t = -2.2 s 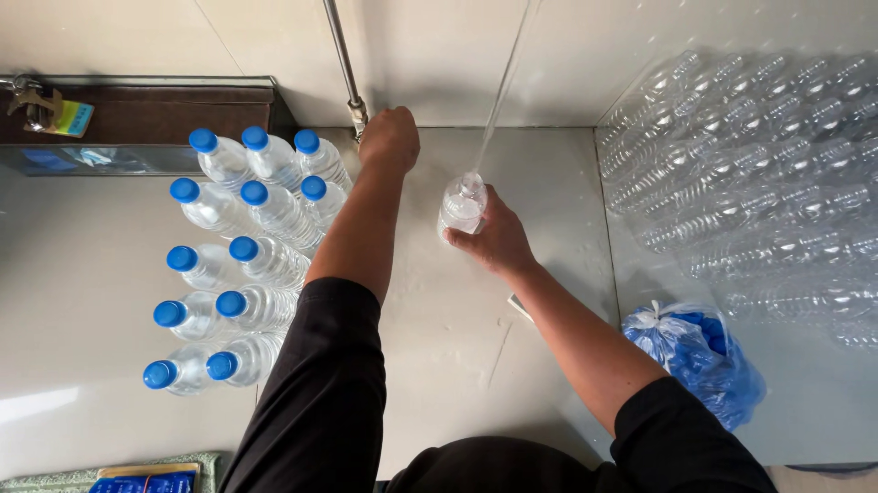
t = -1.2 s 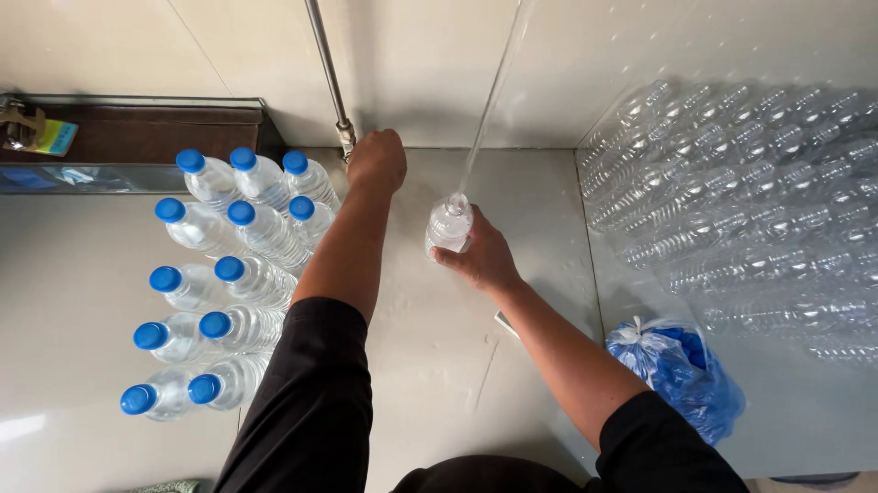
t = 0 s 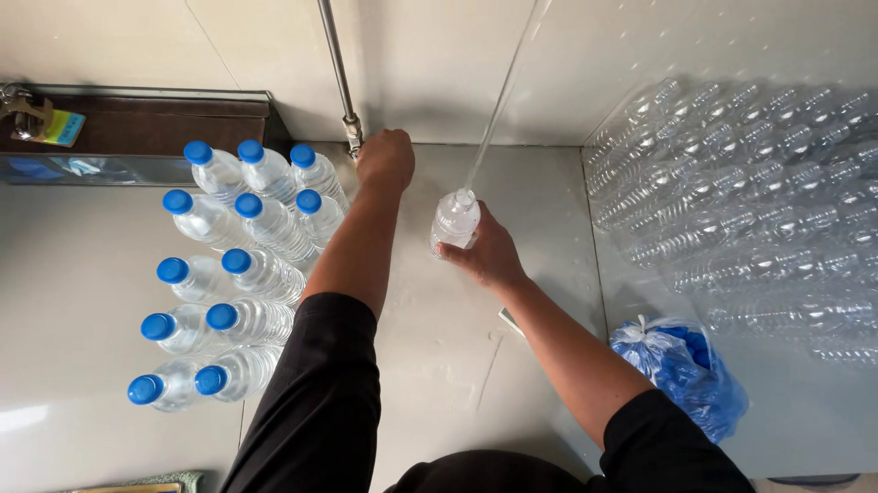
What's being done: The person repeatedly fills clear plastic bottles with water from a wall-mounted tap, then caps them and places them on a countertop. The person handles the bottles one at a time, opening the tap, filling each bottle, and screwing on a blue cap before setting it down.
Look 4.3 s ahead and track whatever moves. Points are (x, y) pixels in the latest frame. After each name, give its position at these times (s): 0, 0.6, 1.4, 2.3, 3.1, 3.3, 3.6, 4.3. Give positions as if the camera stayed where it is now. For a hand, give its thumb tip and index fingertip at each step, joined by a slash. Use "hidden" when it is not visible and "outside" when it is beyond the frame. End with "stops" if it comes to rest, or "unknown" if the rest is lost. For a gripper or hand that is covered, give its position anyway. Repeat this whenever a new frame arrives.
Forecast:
left hand: (395, 164)/(398, 163) (400, 165)/(400, 161) (407, 164)/(399, 163) (405, 158)/(402, 155) (413, 166)/(407, 161) (399, 167)/(397, 149) (393, 163)/(384, 136) (543, 362)/(527, 341)
right hand: (441, 250)/(455, 211) (440, 252)/(455, 214) (438, 250)/(456, 211) (441, 252)/(457, 212) (446, 252)/(464, 212) (457, 268)/(488, 213) (596, 327)/(590, 319) (701, 354)/(690, 347)

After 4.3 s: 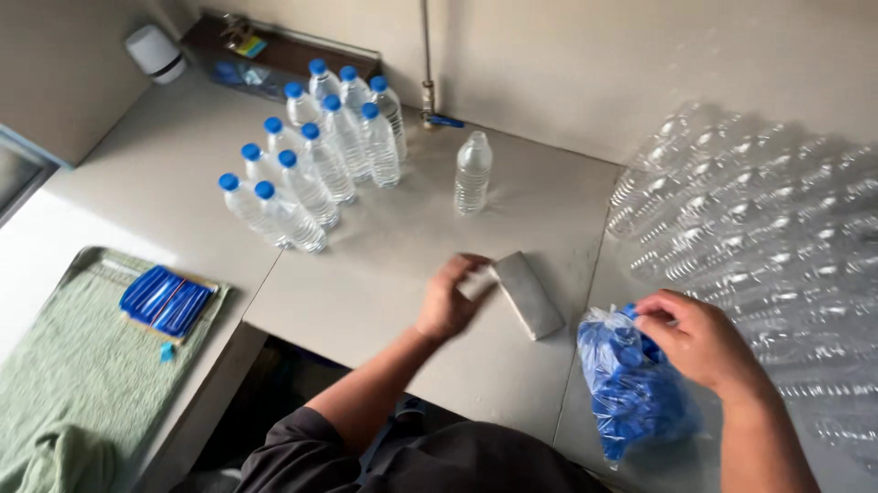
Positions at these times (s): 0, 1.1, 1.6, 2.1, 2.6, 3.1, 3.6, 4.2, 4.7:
clear plastic bottle: (472, 174) (477, 167) (480, 168) (454, 185) (478, 217) (487, 237) (475, 207) (484, 239) (518, 215)
blue bottle cap: (632, 312) (475, 139) (482, 137) (469, 148) hidden hidden hidden hidden hidden
left hand: (500, 284)/(491, 260) (493, 189)/(488, 154) (493, 189)/(490, 155) (470, 214)/(482, 170) (444, 210)/(446, 215) (447, 229)/(449, 237) (438, 207)/(444, 222) (457, 221)/(497, 248) (500, 270)/(495, 209)
right hand: (642, 324)/(636, 319) (475, 149)/(475, 136) (468, 143)/(495, 135) (447, 141)/(482, 148) (500, 151)/(530, 200) (516, 189)/(539, 215) (496, 149)/(518, 173) (500, 174)/(541, 190) (559, 140)/(597, 178)

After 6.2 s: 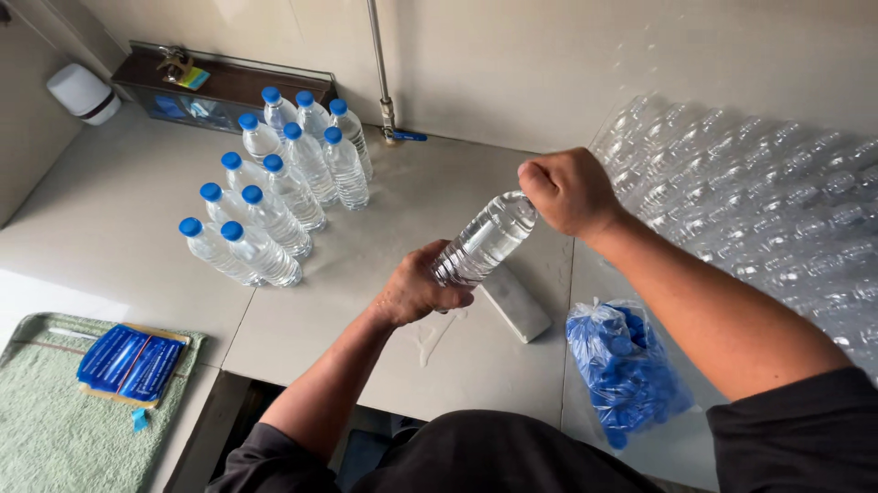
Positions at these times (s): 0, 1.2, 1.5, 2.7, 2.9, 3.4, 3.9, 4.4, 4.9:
clear plastic bottle: (486, 240) (394, 239) (344, 206) (319, 206) stops
clear plastic bottle: hidden hidden hidden (717, 327) (639, 283) (442, 178) (441, 178) (438, 181) (436, 184)
blue bottle cap: hidden (396, 193) (328, 171) (309, 165) stops
left hand: (474, 299)/(467, 257) (394, 319)/(364, 281) (361, 307)/(342, 282) (451, 219)/(446, 201) (438, 168)/(435, 150) (424, 149)/(422, 152) (412, 141)/(414, 143) stops
right hand: (521, 164)/(546, 192) (369, 257)/(389, 234) (319, 210)/(349, 191) (682, 316)/(739, 323) (605, 289)/(657, 271) (423, 189)/(455, 165) (426, 187)/(456, 166) (425, 192)/(453, 170) (423, 196)/(449, 172)

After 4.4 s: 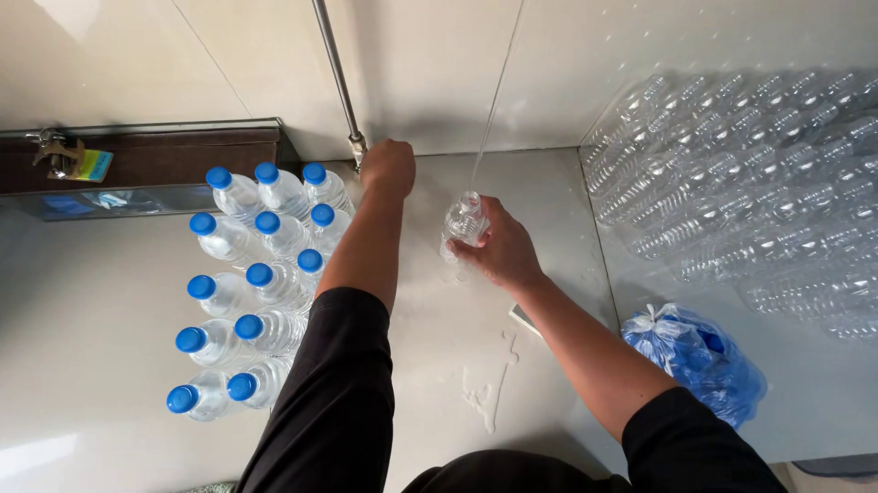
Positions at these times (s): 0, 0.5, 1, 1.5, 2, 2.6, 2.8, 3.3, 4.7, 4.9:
right hand: (452, 246)/(474, 208) (451, 251)/(470, 212) (449, 254)/(472, 210) (448, 259)/(469, 225) stops

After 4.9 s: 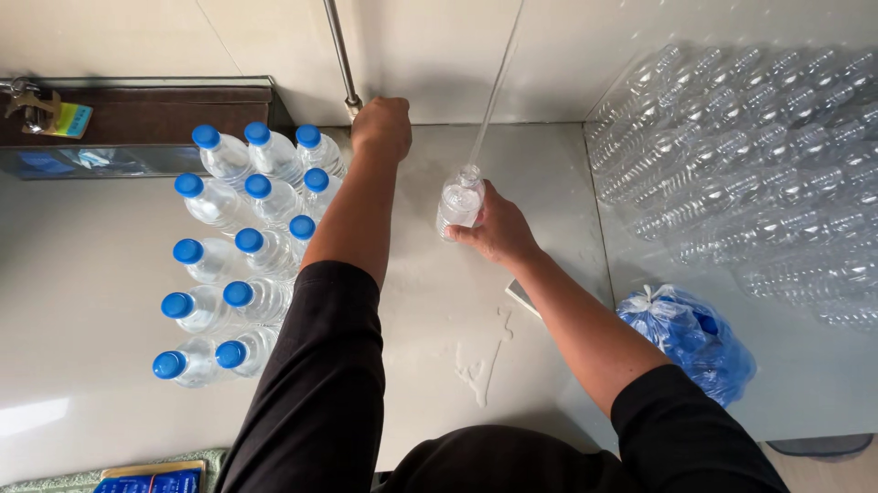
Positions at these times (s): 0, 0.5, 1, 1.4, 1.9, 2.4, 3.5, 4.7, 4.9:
left hand: (391, 129)/(396, 130) (391, 129)/(393, 131) (391, 130)/(395, 131) (394, 133)/(395, 133) (396, 143)/(400, 140) (397, 145)/(401, 142) (403, 150)/(407, 151) (400, 144)/(405, 142) (400, 145)/(405, 142)

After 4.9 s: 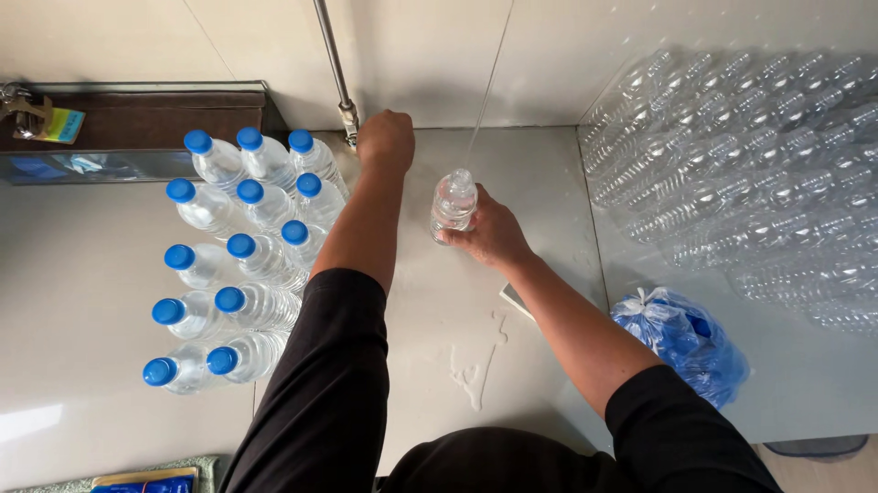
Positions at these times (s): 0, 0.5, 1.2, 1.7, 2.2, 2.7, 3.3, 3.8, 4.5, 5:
clear plastic bottle: (454, 208) (456, 209) (456, 209) (456, 209) (456, 209) (466, 199) (464, 201) (468, 200) (471, 201) (452, 220)
blue bottle cap: hidden hidden hidden (692, 343) (515, 217) (459, 185) (462, 181) (464, 184) hidden hidden
left hand: (392, 150)/(397, 147) (397, 160)/(399, 132) (449, 263)/(434, 252) (629, 356)/(607, 329) (500, 264)/(448, 235) (493, 213)/(466, 172) (488, 213)/(465, 173) (491, 213)/(469, 173) (498, 215)/(476, 179) (462, 225)/(441, 176)
right hand: (441, 235)/(457, 203) (464, 260)/(490, 208) (697, 335)/(688, 317) (698, 350)/(698, 334) (515, 229)/(506, 202) (469, 194)/(459, 182) (439, 197)/(487, 178) (455, 201)/(479, 172) (449, 184)/(477, 174) (448, 190)/(479, 183)

